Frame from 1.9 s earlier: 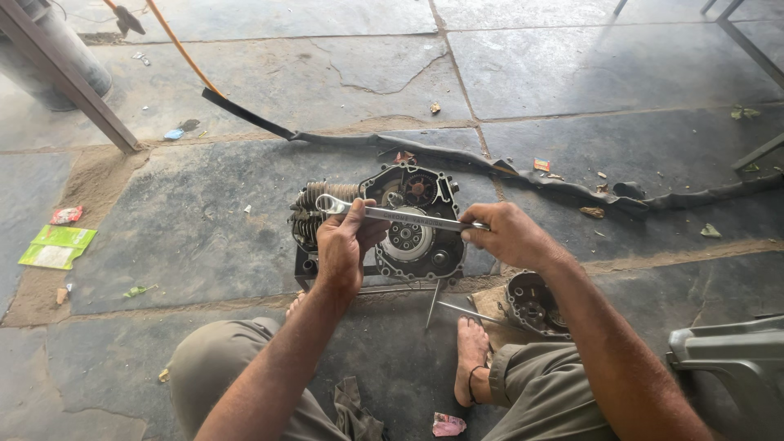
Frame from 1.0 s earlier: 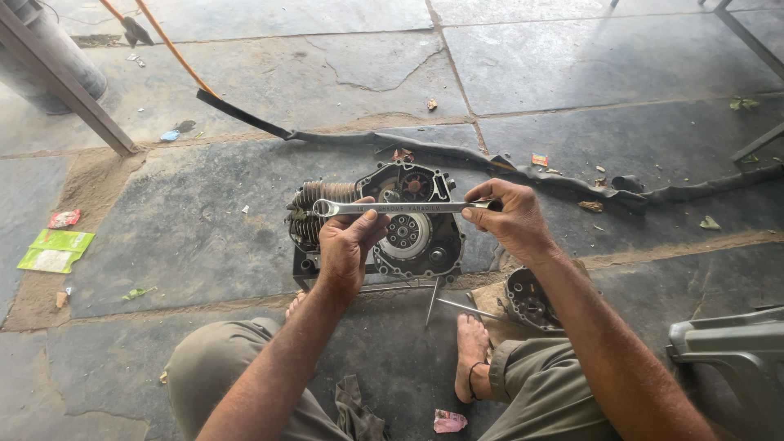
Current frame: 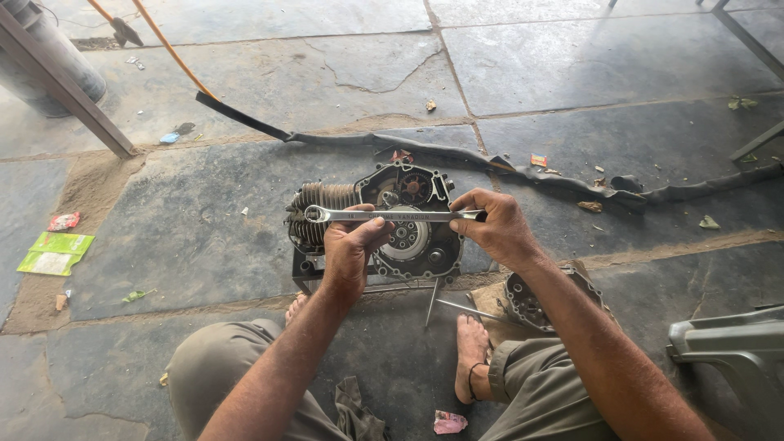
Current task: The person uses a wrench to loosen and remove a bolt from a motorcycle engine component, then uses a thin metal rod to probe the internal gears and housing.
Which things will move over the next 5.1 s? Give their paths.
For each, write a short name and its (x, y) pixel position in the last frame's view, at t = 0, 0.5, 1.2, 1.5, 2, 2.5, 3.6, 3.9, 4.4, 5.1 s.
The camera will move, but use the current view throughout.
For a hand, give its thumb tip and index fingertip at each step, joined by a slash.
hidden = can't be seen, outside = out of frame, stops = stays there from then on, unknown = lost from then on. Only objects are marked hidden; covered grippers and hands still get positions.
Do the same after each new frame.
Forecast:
large silver ring spanner: (396, 216) (395, 217) (391, 218) (385, 221) (380, 223) (377, 225) (371, 216) (377, 212) (380, 215) (425, 252)
left hand: (379, 222)/(372, 207) (380, 226)/(372, 208) (383, 227)/(375, 209) (386, 229)/(378, 211) (391, 231)/(382, 214) (398, 235)/(389, 216) (362, 199)/(387, 207) (352, 198)/(390, 204) (393, 219)/(403, 202) (429, 266)/(436, 252)
right hand: (451, 227)/(452, 213) (450, 227)/(451, 214) (447, 231)/(449, 217) (441, 235)/(442, 222) (436, 239)/(436, 225) (432, 242)/(430, 227) (443, 219)/(441, 211) (457, 208)/(456, 203) (404, 264)/(425, 253) (437, 236)/(438, 227)

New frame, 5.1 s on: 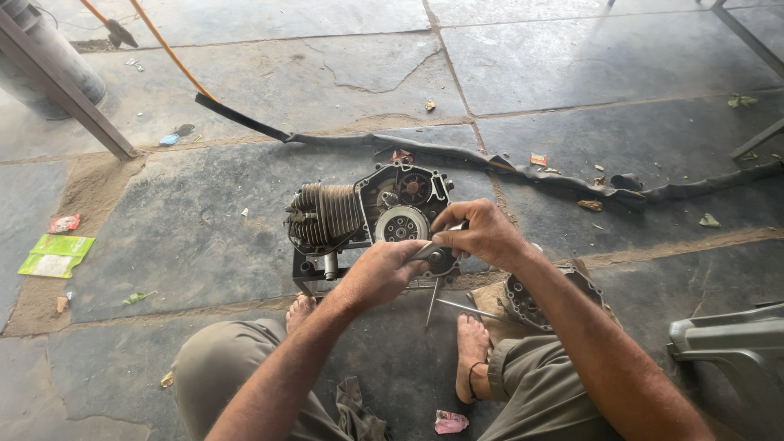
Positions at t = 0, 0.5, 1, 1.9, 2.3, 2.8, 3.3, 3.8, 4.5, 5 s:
large silver ring spanner: (424, 251) (437, 219) (432, 209) (419, 219) (422, 221) (415, 226) (417, 224) (465, 233) (471, 228) (379, 227)
left hand: (429, 265)/(435, 250) (406, 247)/(407, 220) (386, 207)/(381, 195) (329, 187)/(355, 176) (339, 189)/(356, 184) (322, 184)/(337, 190) (326, 188)/(344, 198) (430, 275)/(426, 260) (442, 273)/(440, 275) (392, 247)/(378, 248)
right hand: (436, 234)/(437, 226) (482, 187)/(484, 183) (491, 181)/(493, 180) (515, 175)/(476, 192) (514, 180)/(472, 200) (501, 196)/(462, 217) (506, 187)/(469, 211) (568, 159)/(518, 177) unknown

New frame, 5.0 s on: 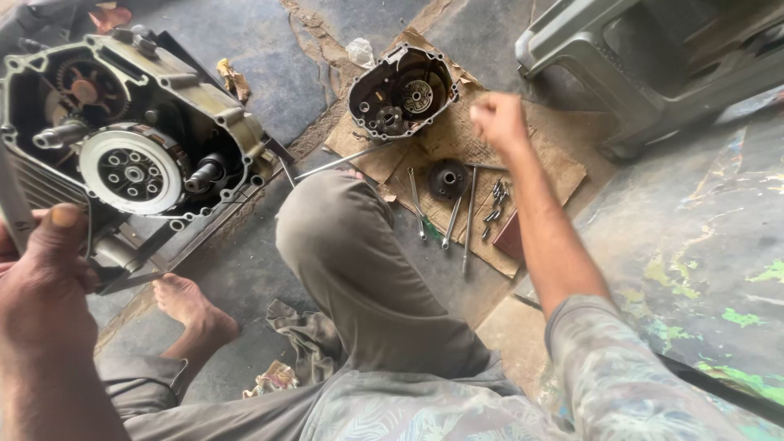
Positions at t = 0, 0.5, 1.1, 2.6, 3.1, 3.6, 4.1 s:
large silver ring spanner: (10, 196) (24, 171) (16, 119) (43, 120) (6, 123) outside outside
small thin ring spanner: (416, 203) (416, 203) (418, 201) (95, 274) (136, 271) outside outside
left hand: (69, 210)/(62, 220) (78, 202)/(72, 212) (91, 206)/(83, 217) (119, 220)/(142, 217) (122, 204)/(154, 225) outside outside
right hand: (477, 116)/(472, 113) (425, 220)/(425, 216) (418, 230)/(417, 217) (110, 132)/(69, 161) (49, 145)/(35, 130) (113, 220)/(107, 216) (115, 167)/(147, 187)

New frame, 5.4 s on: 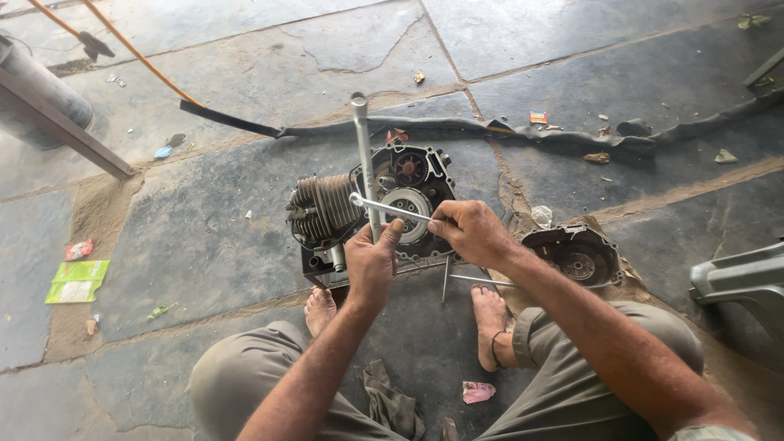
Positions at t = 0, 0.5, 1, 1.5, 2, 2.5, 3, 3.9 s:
large silver ring spanner: (368, 172) (421, 178) (421, 175) (422, 175) (424, 175) (447, 178) (426, 165) (420, 156)
small thin ring spanner: (407, 214) (397, 214) (433, 156) (415, 200) (461, 223) (554, 269) hidden hidden
left hand: (394, 222)/(398, 234) (429, 243)/(421, 257) (426, 244)/(417, 258) (427, 244)/(418, 258) (428, 245)/(420, 258) (441, 240)/(437, 244) (428, 232)/(426, 238) (429, 223)/(424, 237)
right hand: (429, 228)/(434, 231) (431, 220)/(436, 222) (447, 187)/(455, 195) (445, 204)/(453, 211) (453, 199)/(462, 205) (513, 277)/(489, 266) (529, 344)/(507, 321) (557, 337)/(537, 320)

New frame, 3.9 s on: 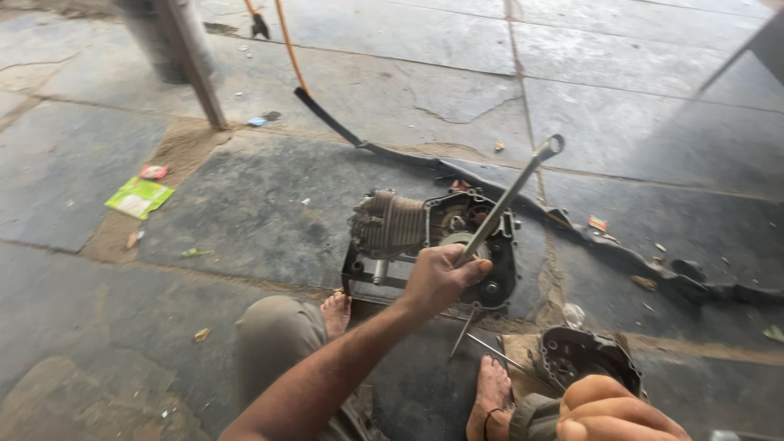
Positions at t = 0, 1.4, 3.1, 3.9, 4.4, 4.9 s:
large silver ring spanner: (502, 206) (494, 205) outside hidden hidden hidden
left hand: (488, 267)/(477, 278) (476, 269)/(467, 283) (355, 259)/(356, 260) unknown
right hand: (606, 404)/(592, 380) (547, 260)/(539, 254) outside (643, 429)/(648, 419) (637, 252)/(643, 235) (601, 231)/(622, 208)

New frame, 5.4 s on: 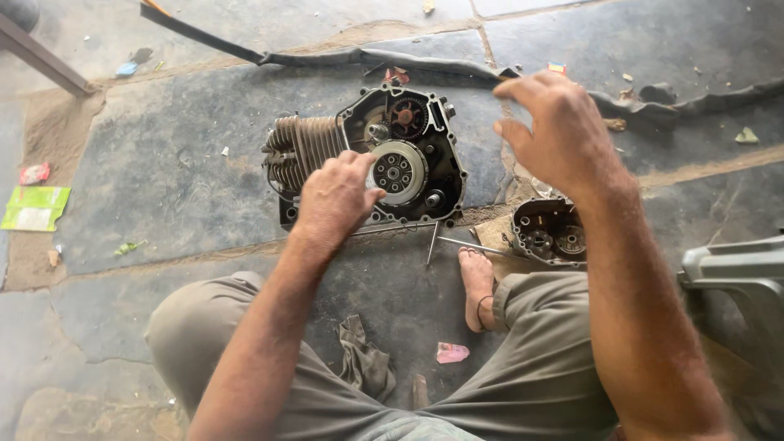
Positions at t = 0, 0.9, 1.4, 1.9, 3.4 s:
left hand: (380, 199)/(366, 161) (385, 209)/(358, 138) (383, 209)/(367, 140) (381, 181)/(374, 168) (376, 174)/(369, 167)
right hand: (496, 124)/(499, 93) (459, 179)/(460, 136) (462, 192)/(460, 147) (461, 188)/(459, 143) (448, 191)/(440, 146)

